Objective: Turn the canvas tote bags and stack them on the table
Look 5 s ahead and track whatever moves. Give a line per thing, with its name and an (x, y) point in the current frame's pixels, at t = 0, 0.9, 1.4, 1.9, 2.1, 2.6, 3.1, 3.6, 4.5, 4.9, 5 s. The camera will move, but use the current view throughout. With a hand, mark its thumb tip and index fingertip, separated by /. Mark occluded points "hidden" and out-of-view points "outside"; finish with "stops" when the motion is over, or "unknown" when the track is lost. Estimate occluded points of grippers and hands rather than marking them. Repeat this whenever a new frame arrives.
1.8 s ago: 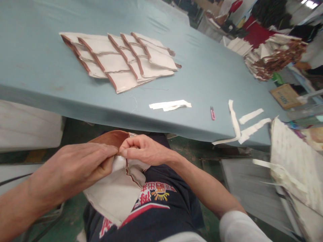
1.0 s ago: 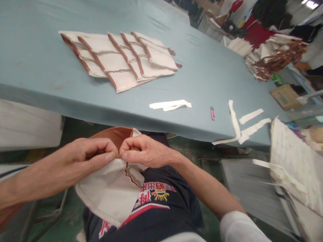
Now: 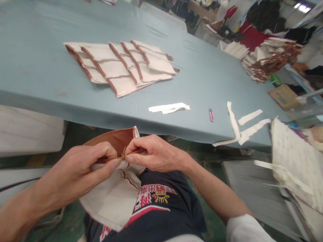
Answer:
cream canvas bag with brown lining: (114, 184) (111, 175) (131, 168) (130, 168) (130, 165) (126, 169) (127, 170) (121, 173) (129, 172) (129, 178) (131, 179)
left hand: (115, 159)/(108, 170) (107, 136)/(104, 158) (133, 148)/(126, 163) unknown
right hand: (124, 160)/(130, 162) (129, 156)/(133, 156) (138, 149)/(140, 152) (139, 152)/(138, 142) (141, 149)/(143, 150) (139, 150)/(143, 154) (134, 142)/(145, 151) (135, 147)/(140, 155) (132, 151)/(134, 161) (118, 166)/(136, 162) (110, 176)/(134, 164)

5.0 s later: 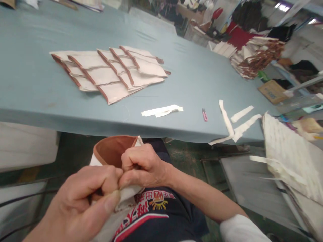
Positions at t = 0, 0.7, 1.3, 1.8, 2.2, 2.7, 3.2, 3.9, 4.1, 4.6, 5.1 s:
cream canvas bag with brown lining: (124, 191) (116, 185) (131, 180) (136, 183) (141, 181) (142, 178) (142, 179) (139, 177) (140, 175) stops
right hand: (101, 191)/(128, 174) (120, 175)/(130, 155) (121, 175)/(144, 157) (123, 163)/(141, 154) (126, 157)/(141, 154) (131, 154)/(136, 153) (131, 155)/(135, 153) (134, 153)/(134, 153) (134, 153)/(134, 156) (134, 149)/(136, 152) (129, 159)/(137, 155)

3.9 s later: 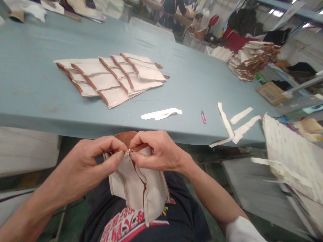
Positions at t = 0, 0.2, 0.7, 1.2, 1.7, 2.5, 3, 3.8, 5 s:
cream canvas bag with brown lining: (137, 179) (138, 176) (138, 176) (136, 176) (140, 178) (142, 179) (136, 179) (136, 180) (131, 183)
left hand: (121, 151)/(123, 162) (122, 155)/(123, 163) (124, 153)/(123, 162) (123, 155)/(124, 162) (124, 155)/(131, 157) (123, 151)/(123, 161) (124, 156)/(118, 165) (124, 158)/(120, 168) (121, 159)/(122, 173)
right hand: (132, 155)/(132, 155) (132, 155)/(132, 158) (133, 152)/(134, 155) (127, 161)/(135, 158) (131, 158)/(134, 159) (134, 155)/(136, 160) (130, 159)/(136, 159) (131, 160)/(136, 159) (126, 160)/(133, 163)

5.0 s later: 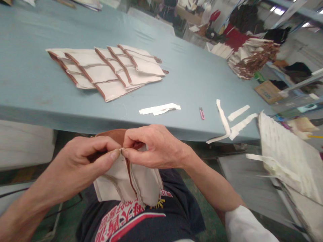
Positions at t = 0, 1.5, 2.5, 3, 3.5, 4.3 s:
left hand: (118, 151)/(119, 165) (116, 153)/(126, 160) (122, 154)/(124, 161) (116, 159)/(119, 164) (112, 158)/(112, 170) (107, 161)/(110, 171)
right hand: (123, 152)/(130, 155) (130, 148)/(127, 154) (117, 154)/(119, 149) (118, 158)/(120, 160) (123, 156)/(121, 159) (122, 162)/(128, 160)

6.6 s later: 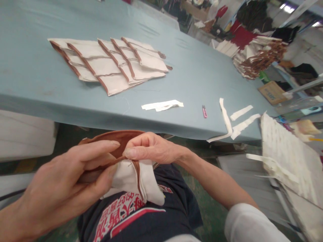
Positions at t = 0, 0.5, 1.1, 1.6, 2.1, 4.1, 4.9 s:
cream canvas bag with brown lining: (128, 173) (126, 174) (123, 173) (120, 171) (134, 165) (134, 164) (140, 163)
right hand: (116, 169)/(133, 162) (135, 165)/(135, 165) (113, 157)/(132, 159) (118, 166)/(135, 162) (127, 154)/(134, 160) (144, 147)/(153, 146) (128, 158)/(137, 144)

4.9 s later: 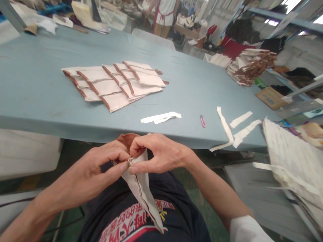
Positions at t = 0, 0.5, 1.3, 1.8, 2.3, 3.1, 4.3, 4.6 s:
cream canvas bag with brown lining: (137, 179) (134, 182) (127, 172) (127, 165) (130, 175) (133, 160) (138, 156) (136, 155)
left hand: (128, 161)/(124, 173) (130, 165)/(127, 179) (122, 158)/(121, 173) (129, 161)/(129, 168) unknown
right hand: (126, 174)/(135, 160) (130, 171)/(138, 167) (122, 158)/(130, 155) (131, 166)/(137, 167) (139, 177)/(143, 175) (141, 152)/(143, 154) (147, 120)/(148, 124) (149, 117)/(150, 121)

